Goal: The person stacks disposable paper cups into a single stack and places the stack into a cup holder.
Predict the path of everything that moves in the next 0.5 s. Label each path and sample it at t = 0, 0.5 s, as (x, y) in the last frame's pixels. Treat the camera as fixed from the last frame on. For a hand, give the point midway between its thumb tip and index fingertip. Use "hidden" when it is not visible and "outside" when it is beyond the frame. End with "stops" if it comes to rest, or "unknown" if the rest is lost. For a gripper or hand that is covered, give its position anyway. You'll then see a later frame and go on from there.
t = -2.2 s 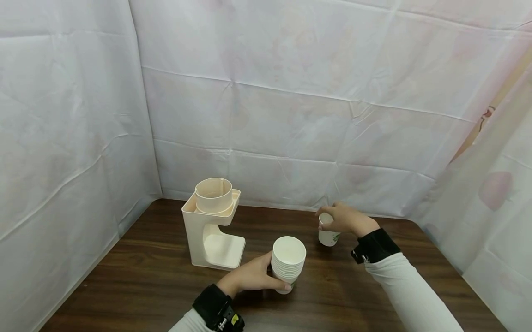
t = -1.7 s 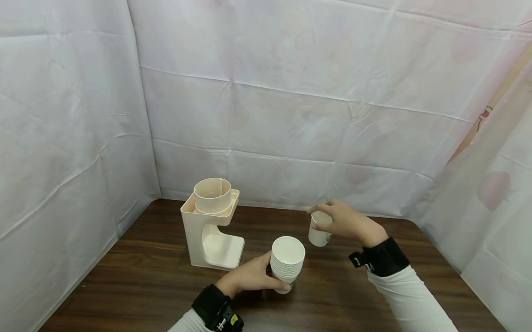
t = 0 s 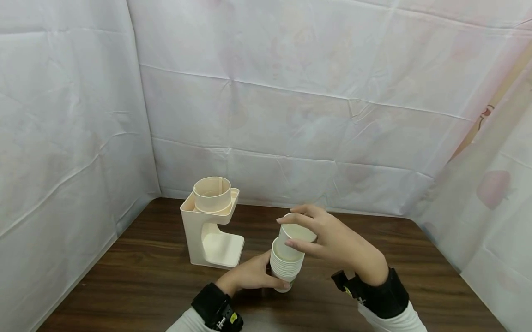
right hand: (283, 237) (276, 249)

